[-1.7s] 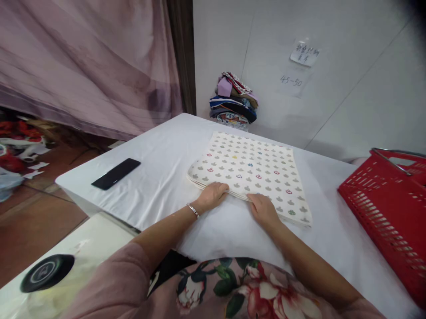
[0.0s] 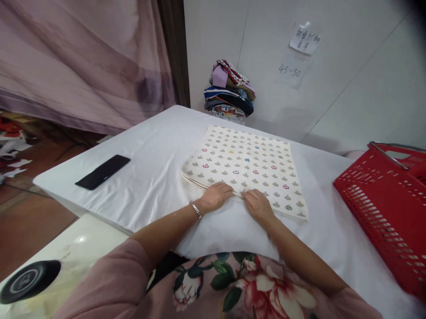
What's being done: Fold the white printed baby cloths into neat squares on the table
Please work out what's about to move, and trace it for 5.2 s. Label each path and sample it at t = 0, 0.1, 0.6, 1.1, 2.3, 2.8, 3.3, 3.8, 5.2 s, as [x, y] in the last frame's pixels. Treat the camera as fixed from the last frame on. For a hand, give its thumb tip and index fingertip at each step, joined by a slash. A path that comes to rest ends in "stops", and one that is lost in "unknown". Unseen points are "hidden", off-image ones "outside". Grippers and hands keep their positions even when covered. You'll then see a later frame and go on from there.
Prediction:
white mushroom-print baby cloth: [248, 164] [248, 164] [248, 164] [248, 164] [250, 172] [248, 170] [240, 164] stops
left hand: [230, 195]/[232, 196] [231, 193]/[233, 194] [228, 198]/[230, 199] [230, 195]/[229, 198] [198, 185]/[200, 188] [179, 182]/[187, 184] [226, 202]/[234, 196] [228, 200]/[230, 198] [228, 200]/[231, 198]
right hand: [247, 197]/[241, 195] [248, 196]/[243, 195] [248, 201]/[241, 199] [251, 200]/[241, 197] [233, 204]/[226, 200] [230, 204]/[223, 200] [227, 200]/[227, 200] [299, 216]/[293, 209] [298, 217]/[302, 221]

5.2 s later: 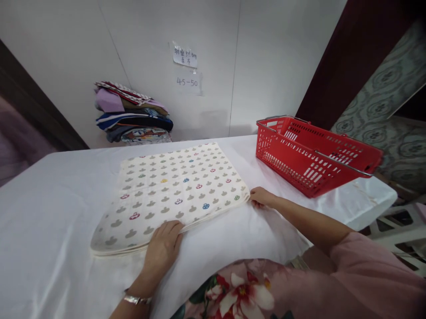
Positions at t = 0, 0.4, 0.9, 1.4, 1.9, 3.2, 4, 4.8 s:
white mushroom-print baby cloth: [176, 185] [178, 186] [177, 185] [179, 188] [185, 187] stops
left hand: [181, 232]/[184, 227] [183, 233]/[186, 228] [182, 233]/[186, 228] [179, 238]/[186, 233] [157, 247]/[168, 239] [141, 213]/[134, 199] stops
right hand: [248, 199]/[251, 200] [254, 201]/[256, 202] [250, 194]/[252, 202] [254, 206]/[258, 210] [222, 205]/[216, 193] [163, 170]/[165, 162] [152, 167]/[153, 163] [182, 155]/[182, 155]

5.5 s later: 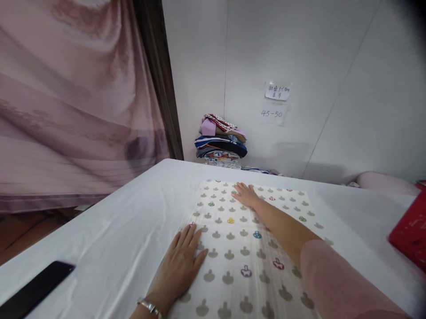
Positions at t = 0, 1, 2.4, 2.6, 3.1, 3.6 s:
left hand: [202, 253]/[201, 231] [201, 254]/[201, 231] [166, 282]/[167, 260] [143, 309]/[148, 288] outside outside
right hand: [233, 193]/[233, 186] [287, 196]/[291, 192] outside/[350, 318] outside outside outside

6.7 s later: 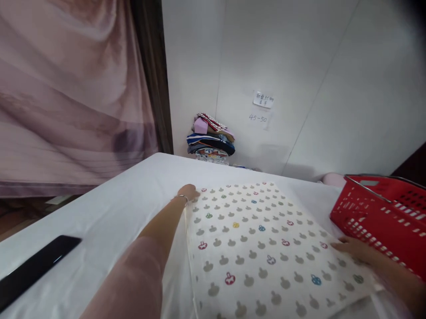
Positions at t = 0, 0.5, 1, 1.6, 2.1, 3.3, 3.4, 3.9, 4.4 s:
white mushroom-print baby cloth: [254, 237] [237, 211] [230, 205] [232, 205] [248, 217] [256, 231] stops
left hand: [198, 195]/[195, 193] [175, 183]/[172, 185] [166, 188]/[155, 187] [206, 237]/[205, 235] [238, 280]/[242, 275] [250, 295]/[257, 293] [248, 293]/[258, 294] [251, 294]/[255, 297] [250, 292]/[254, 294]

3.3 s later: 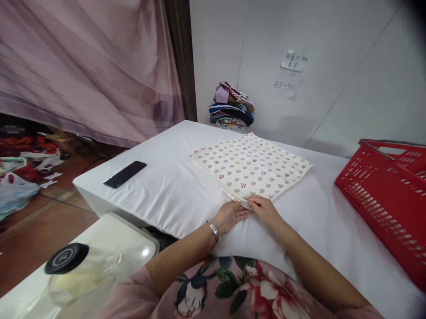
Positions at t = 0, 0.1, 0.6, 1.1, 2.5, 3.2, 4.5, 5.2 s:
left hand: [242, 201]/[248, 203] [241, 201]/[248, 203] [243, 201]/[245, 203] [243, 201]/[245, 202] [242, 198]/[243, 204] [199, 161]/[199, 163] [183, 170]/[188, 167] [182, 172]/[190, 170]
right hand: [250, 202]/[246, 206] [250, 202]/[246, 206] [247, 206]/[242, 205] [247, 203]/[244, 206] [253, 208]/[245, 203] [250, 211]/[243, 205] unknown

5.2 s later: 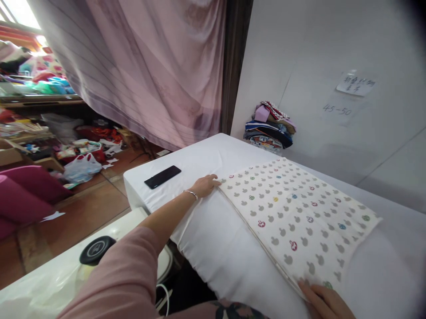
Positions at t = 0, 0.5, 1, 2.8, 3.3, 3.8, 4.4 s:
white mushroom-print baby cloth: [294, 206] [295, 207] [291, 204] [265, 201] [277, 202] [277, 154] [290, 176]
left hand: [213, 186]/[221, 185] [222, 193]/[229, 194] [223, 192]/[231, 193] unknown

